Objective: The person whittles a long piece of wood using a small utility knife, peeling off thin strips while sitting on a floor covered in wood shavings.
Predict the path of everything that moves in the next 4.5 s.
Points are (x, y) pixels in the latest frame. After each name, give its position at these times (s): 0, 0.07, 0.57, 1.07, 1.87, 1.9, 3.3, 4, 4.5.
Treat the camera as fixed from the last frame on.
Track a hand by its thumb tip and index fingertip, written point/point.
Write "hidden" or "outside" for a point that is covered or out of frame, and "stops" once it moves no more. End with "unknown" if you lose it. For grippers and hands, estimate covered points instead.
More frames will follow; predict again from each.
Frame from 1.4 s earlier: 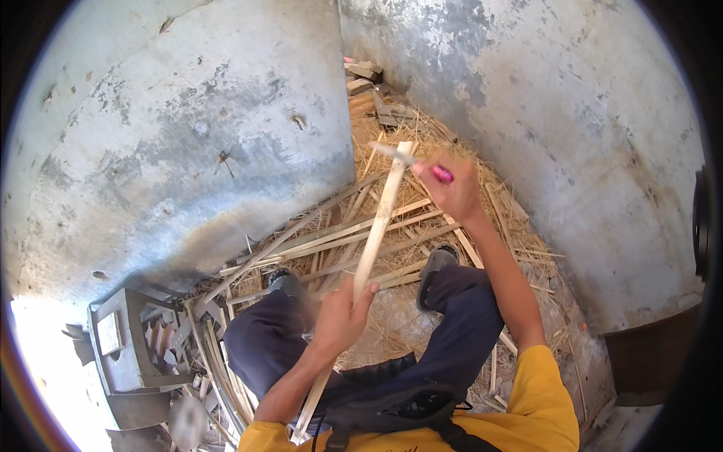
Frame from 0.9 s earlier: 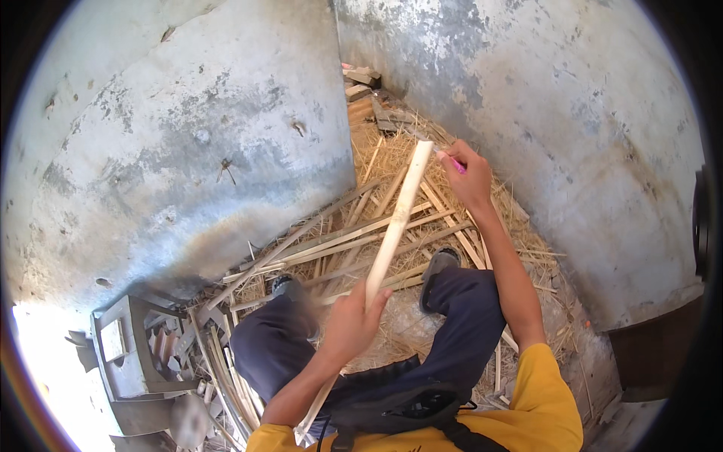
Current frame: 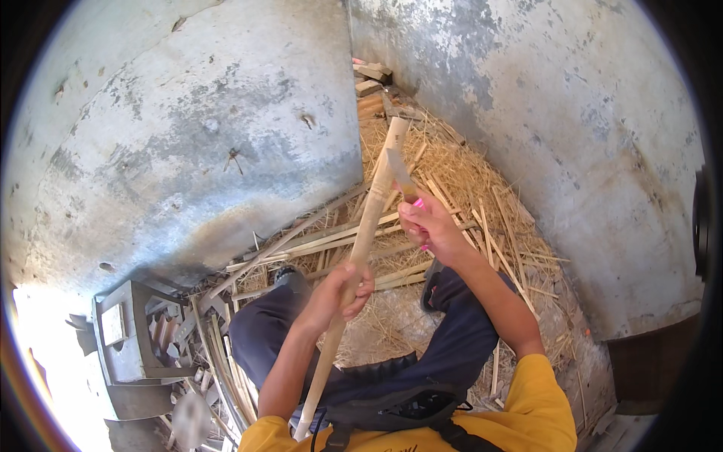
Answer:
long pale wooden strip: (358, 259) (366, 259) (376, 262) (348, 232) (350, 215) (349, 215) (361, 245) (355, 221) (349, 230)
small knife with pink handle: (409, 190) (409, 197) (429, 168) (396, 215) (352, 290) (352, 290) (394, 182) (351, 277) (379, 201)
left hand: (353, 262)/(366, 277) (360, 265)/(373, 281) (357, 375)/(345, 352) (342, 343)/(333, 351) (344, 307)/(342, 309) (343, 308)/(342, 309) (343, 341)/(340, 344) (343, 320)/(344, 337) (338, 335)/(340, 341)
right hand: (402, 203)/(389, 198) (397, 206)/(385, 201) (409, 178)/(395, 175) (404, 217)/(401, 208) (355, 300)/(367, 293) (355, 299)/(367, 293) (394, 189)/(404, 196) (356, 284)/(369, 282) (378, 214)/(390, 218)

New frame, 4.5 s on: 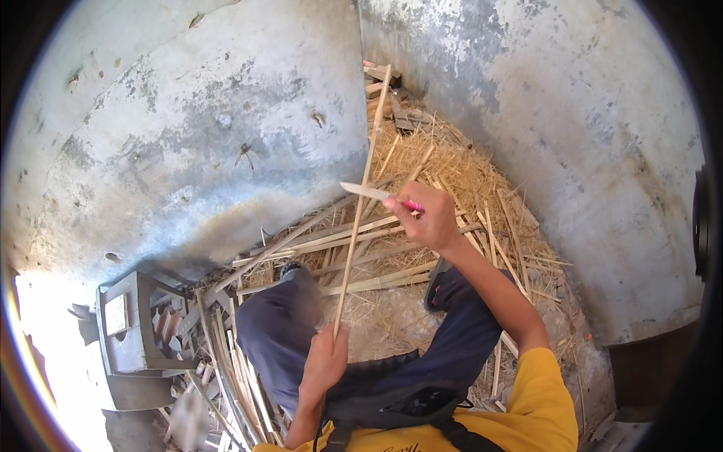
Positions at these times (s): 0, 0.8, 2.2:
long pale wooden strip: (356, 225) (373, 245) (371, 250)
small knife with pink handle: (385, 197) (419, 151) (430, 153)
left hand: (343, 328)/(344, 334) (346, 343)/(344, 349) (339, 363)/(334, 380)
right hand: (384, 209)/(396, 213) (416, 158)/(427, 167) (429, 157)/(436, 166)

